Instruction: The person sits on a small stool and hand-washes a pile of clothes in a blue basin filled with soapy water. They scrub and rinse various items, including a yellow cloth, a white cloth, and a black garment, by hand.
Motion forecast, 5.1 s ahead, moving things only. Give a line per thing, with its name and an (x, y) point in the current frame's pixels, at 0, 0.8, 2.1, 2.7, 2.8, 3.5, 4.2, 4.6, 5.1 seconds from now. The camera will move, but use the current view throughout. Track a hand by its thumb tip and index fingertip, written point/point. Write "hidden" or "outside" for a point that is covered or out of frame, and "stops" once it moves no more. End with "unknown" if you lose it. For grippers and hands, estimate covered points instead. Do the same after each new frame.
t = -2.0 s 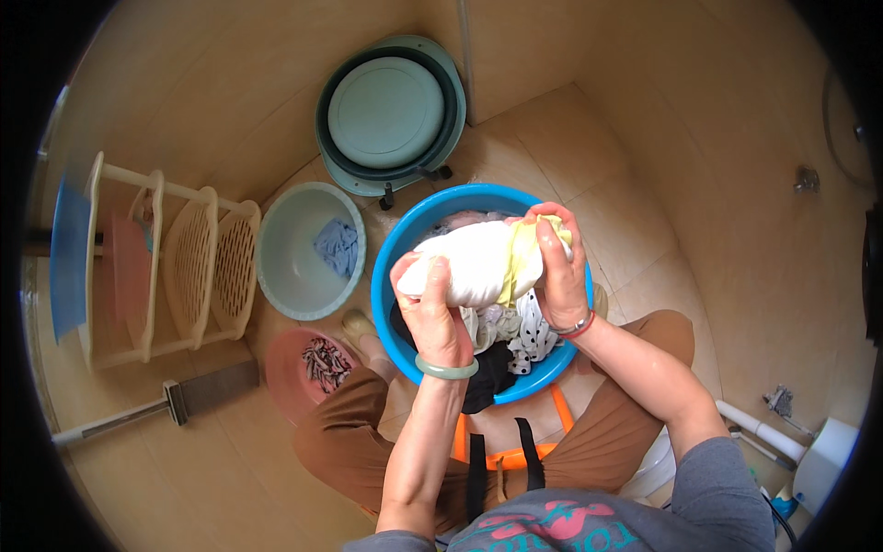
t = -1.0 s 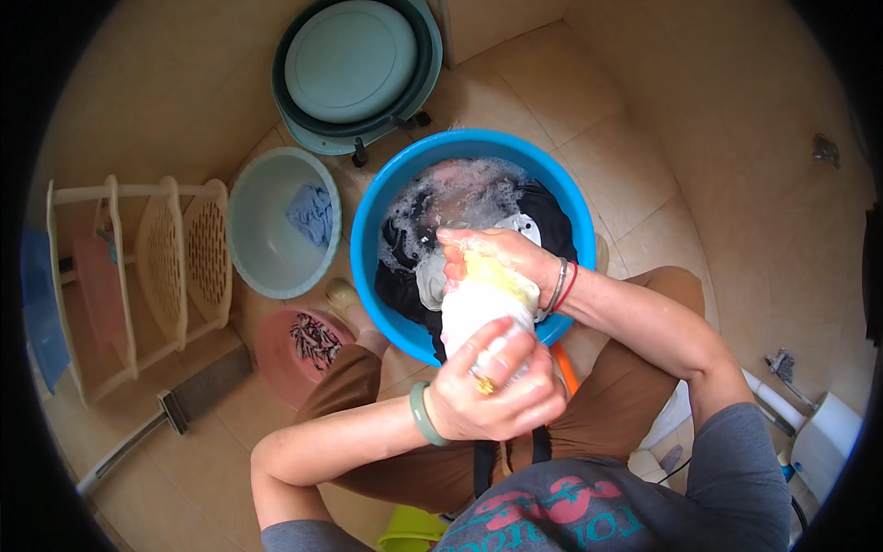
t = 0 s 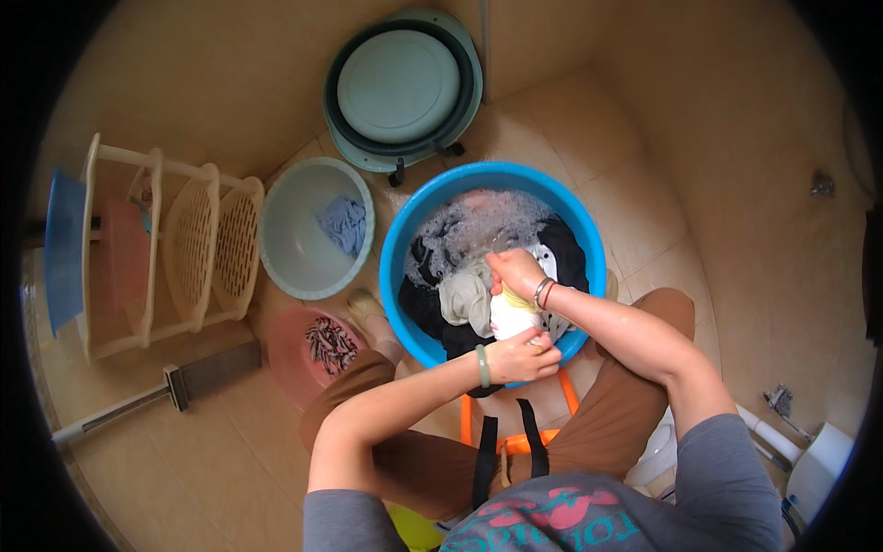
white and yellow cloth: (513, 313) (477, 273) (477, 193) (324, 253) (313, 265) (280, 384) (338, 385) (333, 375) (333, 375)
left hand: (537, 364)/(546, 357) (417, 241)/(436, 242) (387, 227)/(399, 220) (279, 272)/(304, 232) (267, 278)/(294, 239) (275, 393)/(275, 374) (346, 383)/(334, 371) (320, 367)/(324, 365) (348, 261)/(349, 243)
right hand: (488, 256)/(492, 281) (510, 253)/(504, 239) (572, 175)/(571, 177) (362, 239)/(367, 213) (350, 244)/(352, 217) (303, 385)/(291, 355) (299, 380)/(307, 372) (264, 357)/(291, 368) (437, 264)/(440, 247)

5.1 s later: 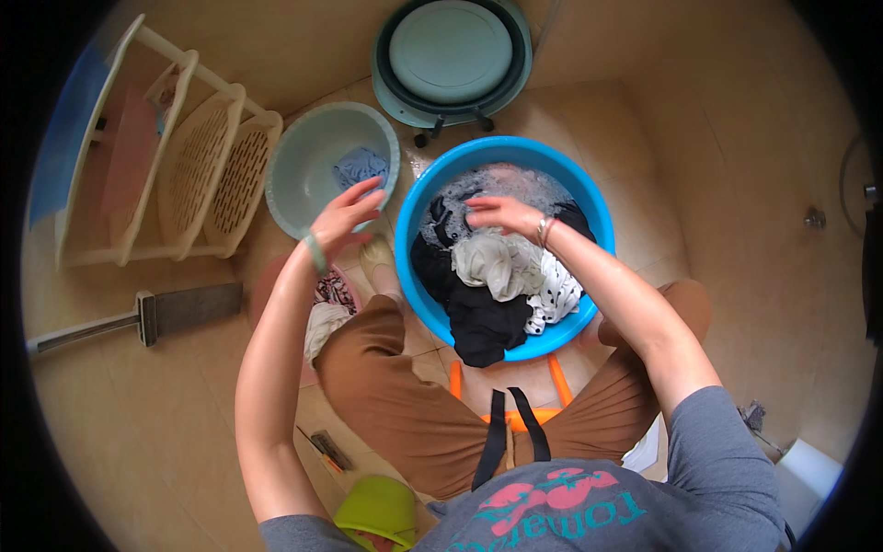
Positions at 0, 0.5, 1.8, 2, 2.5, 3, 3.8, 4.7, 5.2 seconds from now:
black garment with buttons: (486, 326) (486, 296) (497, 195) (505, 194) (528, 213) (514, 208) (514, 209) (593, 206) (549, 203)
pale beige garment: (497, 264) (526, 230) (507, 283) (511, 297) stops
left hand: (384, 193)/(380, 181) (509, 346)/(506, 282) (453, 171)/(468, 164) (456, 168)/(476, 165) (452, 205)/(456, 181) (479, 206)/(499, 156) (470, 222)/(451, 202) (517, 229)/(514, 205) (505, 157)/(505, 148)
right hand: (466, 219)/(465, 208) (553, 215)/(554, 214) (471, 321)/(472, 316) (536, 219)/(527, 214) (583, 188)/(587, 183) (538, 233)/(551, 207) (528, 234)/(527, 230) (555, 218)/(548, 199) (572, 248)/(566, 239)

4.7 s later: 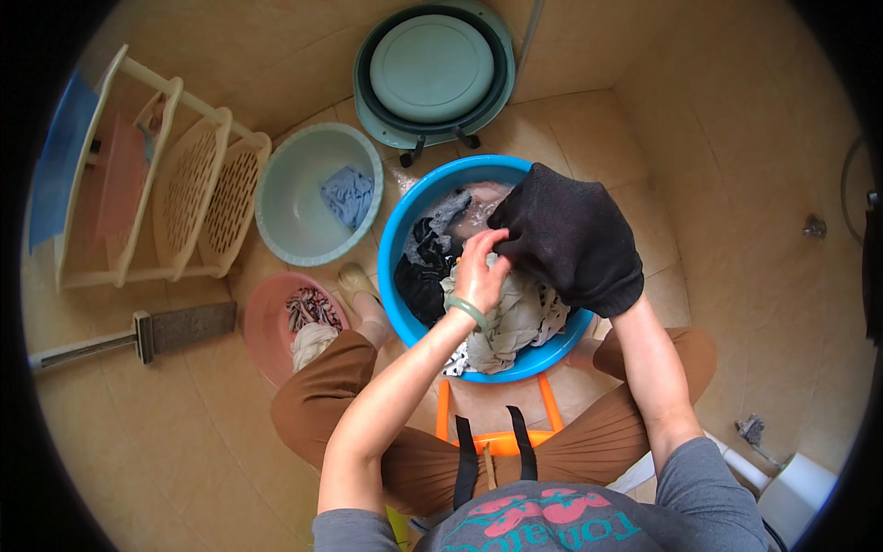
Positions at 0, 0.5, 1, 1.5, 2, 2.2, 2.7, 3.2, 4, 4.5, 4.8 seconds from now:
black garment with buttons: (568, 237) (523, 231) (513, 259) (492, 234) (485, 254) (483, 252) (496, 237) (496, 259) (492, 242) (481, 264) (493, 244)
left hand: (502, 254)/(499, 229) (478, 187)/(480, 178) (496, 246)/(515, 221) (453, 243)/(461, 237) (477, 253)/(473, 243) (481, 233)/(481, 240) (450, 220)/(488, 232) (455, 236)/(471, 237) (468, 223)/(469, 215) (468, 244)/(479, 247) (459, 227)/(456, 224)
right hand: (534, 246)/(526, 228) (564, 269)/(557, 259) (533, 251)/(531, 232) (520, 227)/(523, 199) (490, 240)/(500, 238) (488, 235)/(492, 225) (450, 282)/(452, 270) (501, 216)/(507, 222) (461, 291)/(469, 285) (466, 225)/(472, 234) (506, 221)/(511, 208)

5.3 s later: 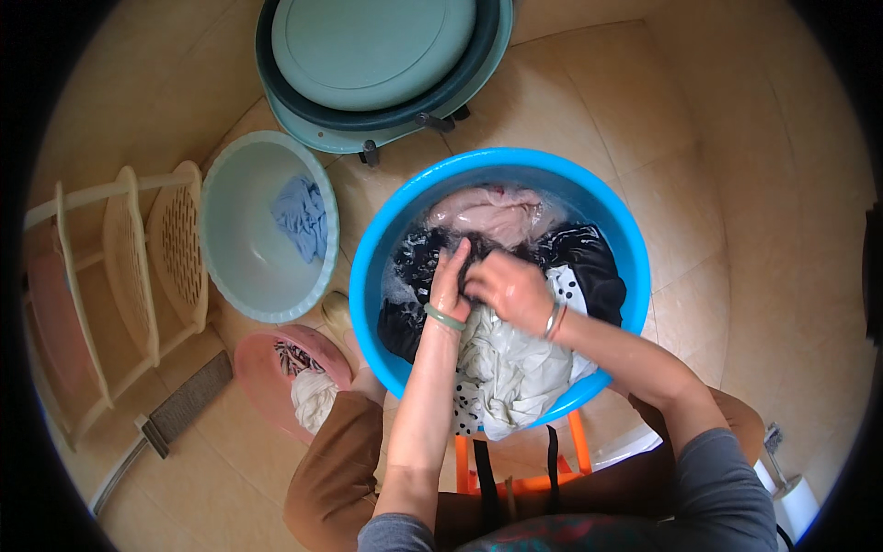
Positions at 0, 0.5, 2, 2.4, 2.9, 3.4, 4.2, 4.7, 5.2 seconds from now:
black garment with buttons: (479, 262) (493, 285) (498, 289) (511, 299) (497, 266) (495, 298) (507, 290) (527, 301) (518, 304)
left hand: (463, 243)/(464, 237) (447, 264)/(472, 250) (433, 266)/(470, 257) (467, 268)/(481, 264) (467, 247)/(456, 230) (445, 267)/(473, 242) (433, 281)/(438, 263) (457, 311)/(461, 350) (466, 275)/(453, 261)
right hand: (471, 290)/(476, 286) (434, 346)/(455, 345) (427, 362)/(445, 355) (495, 229)/(500, 235) (512, 239)/(506, 226) (433, 395)/(438, 377) (561, 207)/(558, 225) (590, 315)/(593, 310) (512, 264)/(499, 207)

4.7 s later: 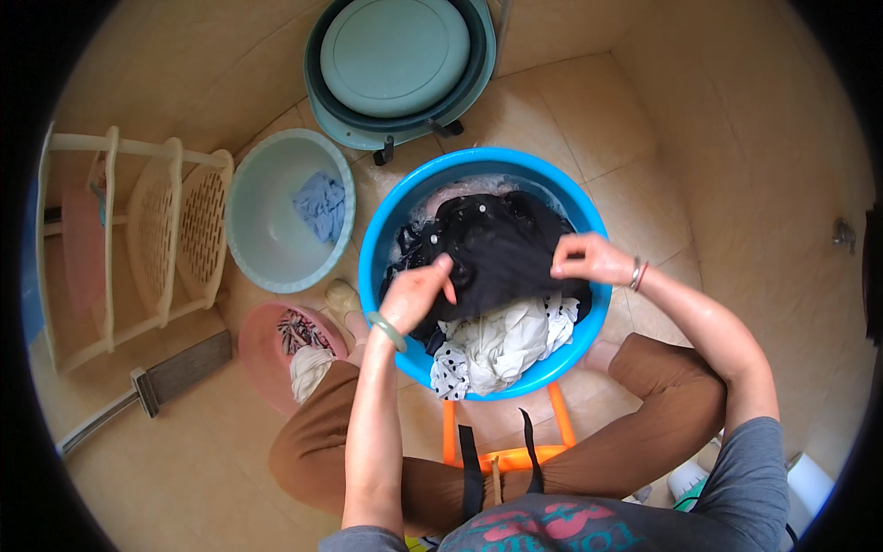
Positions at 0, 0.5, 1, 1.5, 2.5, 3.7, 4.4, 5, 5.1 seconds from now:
black garment with buttons: (502, 258) (499, 282) (481, 262) (476, 279) (498, 280) (477, 258) stops
left hand: (447, 260)/(450, 299) (456, 258)/(445, 246) (413, 236)/(413, 230) (450, 247)/(442, 235) (455, 254)/(473, 255) (448, 240)/(467, 226) (458, 242)/(436, 233) (460, 232)/(474, 222) (458, 235)/(474, 225)
right hand: (555, 273)/(559, 272) (494, 249)/(484, 201) (509, 229)/(514, 207) (487, 240)/(484, 238) (481, 237)/(488, 230) (424, 303)/(435, 295) (497, 239)/(498, 225) (435, 333)/(446, 323) (426, 325)/(437, 313)

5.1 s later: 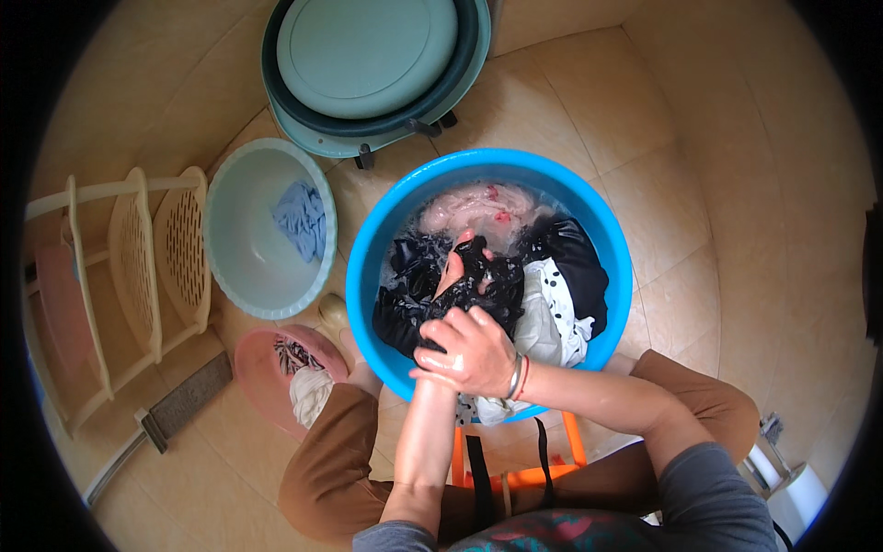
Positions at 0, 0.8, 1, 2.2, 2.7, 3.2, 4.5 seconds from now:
black garment with buttons: (483, 286) (480, 272) (490, 272) (501, 299) (485, 272) (481, 291) (476, 274)
left hand: (455, 259)/(474, 244) (449, 255)/(429, 243) (463, 260)/(441, 235) (456, 262)/(472, 267) (458, 256)/(447, 239) (453, 263)/(459, 237) (456, 245)/(449, 233)
right hand: (423, 370)/(435, 357) (501, 247)/(505, 229) (505, 246)/(500, 235) (494, 230)/(501, 234) (499, 246)/(503, 236) (426, 383)/(434, 368) (480, 271)/(484, 262)

